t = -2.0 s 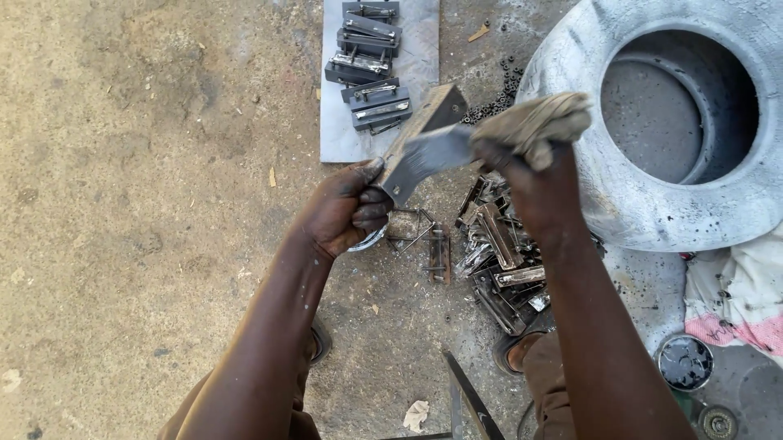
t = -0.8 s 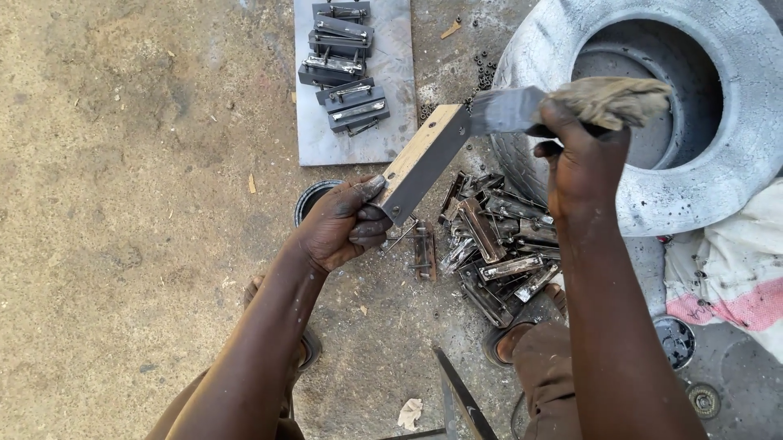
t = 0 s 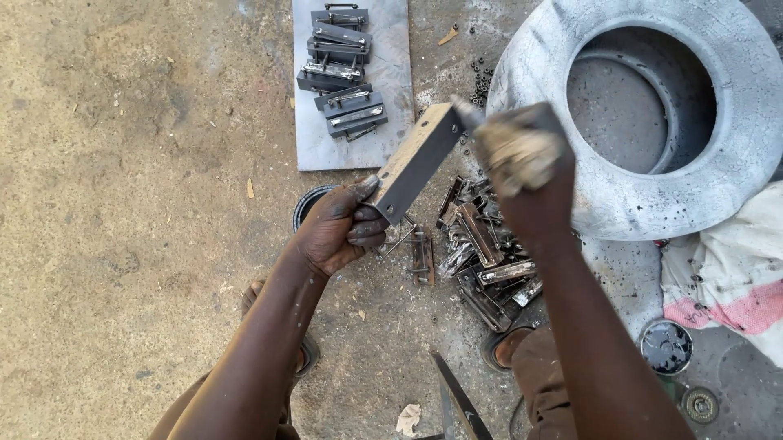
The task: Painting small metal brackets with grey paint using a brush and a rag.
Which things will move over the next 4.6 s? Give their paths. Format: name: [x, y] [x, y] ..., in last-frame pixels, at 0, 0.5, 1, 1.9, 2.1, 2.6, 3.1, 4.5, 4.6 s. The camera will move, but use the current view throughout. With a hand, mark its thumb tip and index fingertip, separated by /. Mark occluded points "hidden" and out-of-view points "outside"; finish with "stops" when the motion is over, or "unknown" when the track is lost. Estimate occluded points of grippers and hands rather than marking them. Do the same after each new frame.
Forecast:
metal angle bracket with holes: [415, 163] [414, 162] [373, 130] [418, 164] [432, 175] [410, 200] [383, 156] [397, 215] [395, 214]
paintbrush with rag-wrapped handle: [502, 141] [506, 140] [460, 200] [460, 161] [533, 125] [442, 178] [525, 132] [397, 207] [397, 205]
left hand: [378, 185]/[376, 192] [378, 187]/[373, 199] [348, 165]/[350, 171] [393, 212]/[397, 205] [395, 215]/[402, 211] [381, 214]/[384, 205] [350, 179]/[355, 174] [378, 217]/[394, 206] [376, 215]/[395, 195]
right hand: [480, 122]/[502, 116] [477, 147]/[504, 139] [439, 206]/[450, 199] [445, 157]/[454, 158] [514, 122]/[532, 119] [437, 200]/[433, 180] [509, 125]/[513, 121] [414, 206]/[412, 206] [415, 201]/[412, 200]

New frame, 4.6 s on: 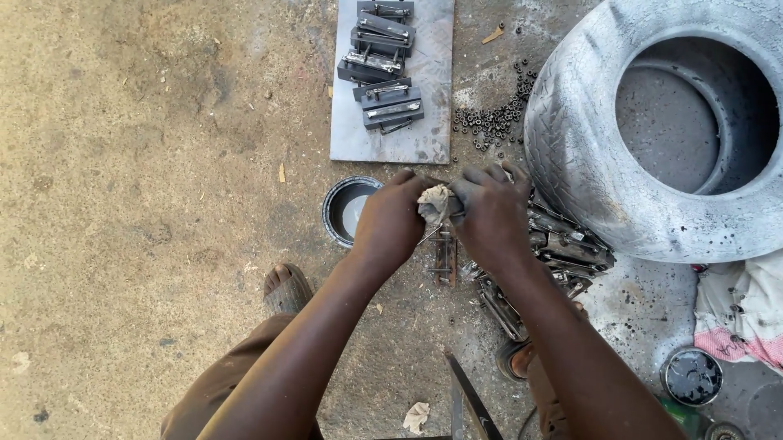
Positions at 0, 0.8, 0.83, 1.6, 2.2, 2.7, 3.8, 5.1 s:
metal angle bracket with holes: [433, 210] [373, 139] [363, 135] [264, 75] [307, 79] [366, 111] [420, 162] [444, 150]
paintbrush with rag-wrapped handle: [436, 202] [503, 159] [507, 159] [429, 187] [394, 200] [473, 158] [468, 154] [546, 134]
left hand: [414, 210]/[434, 191] [353, 155]/[357, 159] [345, 153]/[349, 156] [247, 100]/[264, 126] [272, 115]/[293, 110] [327, 130]/[342, 128] [392, 165]/[405, 168] [395, 161]/[406, 160]
right hand: [455, 199]/[451, 198] [469, 159]/[490, 161] [471, 162]/[487, 166] [348, 211]/[358, 196] [380, 205]/[394, 207] [488, 158]/[484, 165] [454, 166]/[465, 156] [545, 133]/[550, 125]

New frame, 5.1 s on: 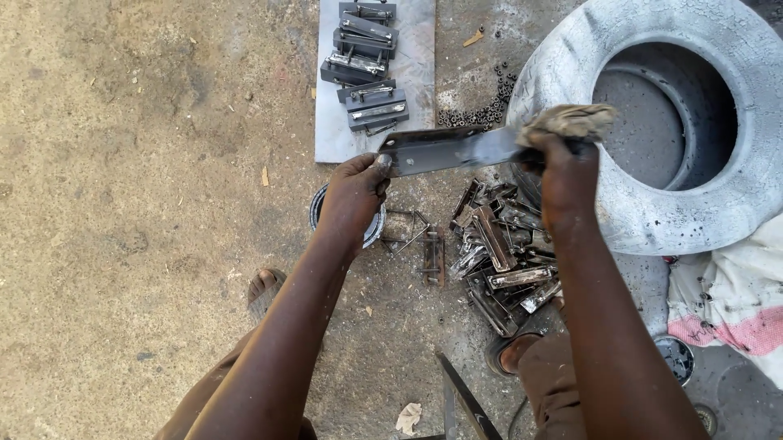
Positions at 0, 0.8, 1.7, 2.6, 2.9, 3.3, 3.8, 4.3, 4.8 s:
metal angle bracket with holes: [434, 150] [423, 169] [401, 143] [416, 142] [413, 135] [414, 136] [420, 150] [412, 142] [409, 137]
paintbrush with rag-wrapped handle: [533, 134] [465, 172] [483, 130] [533, 116] [522, 124] [536, 128] [468, 129] [445, 159] [496, 153]
left hand: [386, 162]/[396, 161] [379, 172]/[390, 184] [368, 166]/[385, 179] [377, 163]/[384, 170] [377, 162]/[378, 168] [372, 159]/[372, 164] [382, 171]/[390, 175] [377, 165]/[382, 170] [372, 164]/[374, 167]
right hand: [533, 133]/[538, 125] [465, 186]/[453, 170] [463, 140]/[495, 126] [505, 133]/[538, 124] [501, 130]/[517, 120] [520, 138]/[526, 138] [450, 139]/[463, 126] [433, 165]/[434, 149] [486, 162]/[487, 147]

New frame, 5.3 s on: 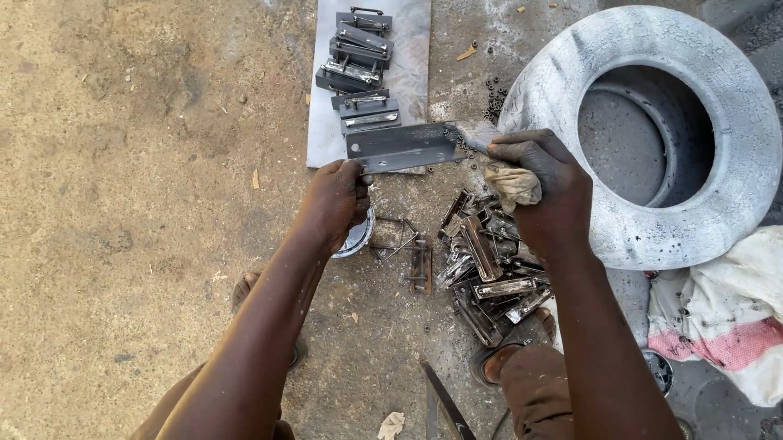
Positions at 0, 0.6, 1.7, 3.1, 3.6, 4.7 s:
metal angle bracket with holes: [401, 148] [410, 162] [408, 163] [425, 146] [406, 137] [438, 190]
paintbrush with rag-wrapped handle: [499, 165] [451, 166] [443, 167] [527, 136] [529, 128] [517, 133]
left hand: [362, 171]/[365, 175] [369, 175]/[379, 184] [370, 172]/[385, 186] [366, 155]/[382, 158] [362, 152]/[380, 151] [392, 188]/[395, 187]
right hand: [482, 160]/[489, 148] [442, 162]/[444, 155] [432, 170]/[442, 152] [521, 133]/[532, 130] [535, 122]/[542, 120] [522, 125]/[524, 124]

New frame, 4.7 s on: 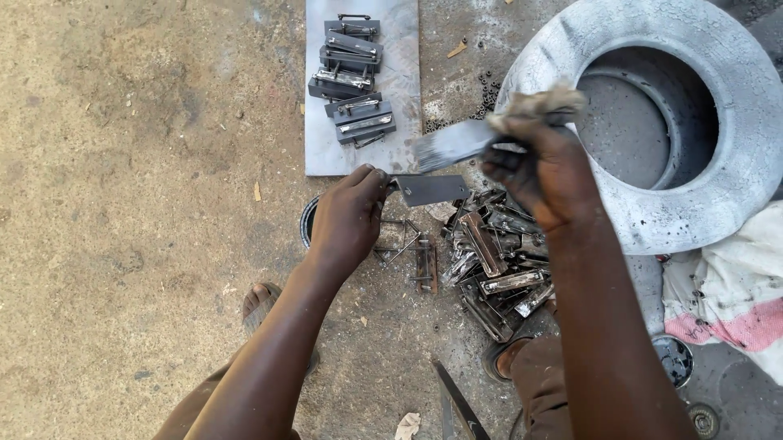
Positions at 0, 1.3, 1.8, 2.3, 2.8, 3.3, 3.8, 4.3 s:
metal angle bracket with holes: [429, 189] [392, 135] [384, 131] [369, 126] [389, 182] [391, 189] [380, 186] [398, 237]
paintbrush with rag-wrapped handle: [502, 127] [492, 140] [501, 148] [457, 165] [394, 212] [395, 222] [403, 207] [406, 211]
left hand: [384, 191]/[386, 190] [374, 200]/[368, 200] [349, 164]/[354, 173] [335, 153]/[350, 168] [376, 195]/[387, 201] [378, 207]/[387, 218] [378, 199]/[388, 220] [383, 217]/[384, 213]
right hand: [506, 119]/[508, 118] [487, 126]/[486, 137] [497, 140]/[500, 146] [440, 175]/[449, 164] [401, 209]/[393, 196] [408, 214]/[401, 214] [396, 207]/[409, 201] [402, 225]/[406, 213]

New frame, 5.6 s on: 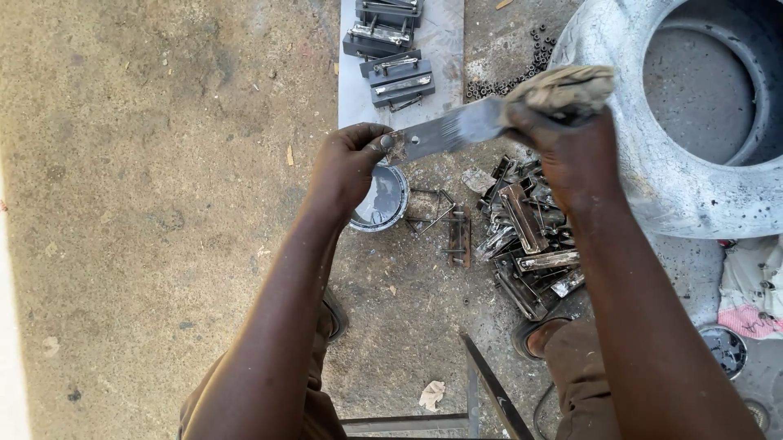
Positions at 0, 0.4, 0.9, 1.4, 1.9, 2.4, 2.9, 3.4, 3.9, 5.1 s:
metal angle bracket with holes: [438, 136] [433, 129] [343, 61] [292, 41] [318, 49] [318, 53] [362, 78] [434, 125] [421, 119] [430, 120]
paintbrush with rag-wrapped handle: [524, 105] [471, 134] [444, 152] [417, 175] [395, 193] [396, 204] [485, 140] [497, 105] [489, 101] [525, 99]
left hand: [392, 140]/[398, 134] [390, 137]/[394, 133] [295, 94]/[306, 84] [255, 72]/[271, 63] [276, 74]/[289, 64] [275, 72]/[287, 61] [314, 92]/[324, 82] [392, 119]/[397, 115] [380, 114]/[386, 110] [376, 117]/[384, 113]
right hand: [512, 111]/[534, 91] [459, 150]/[469, 130] [431, 166]/[451, 145] [360, 187]/[366, 180] [383, 199]/[397, 209] [389, 217]/[401, 200] [494, 139]/[497, 130] [506, 114]/[505, 114] [502, 109]/[504, 95] [532, 109]/[544, 87]

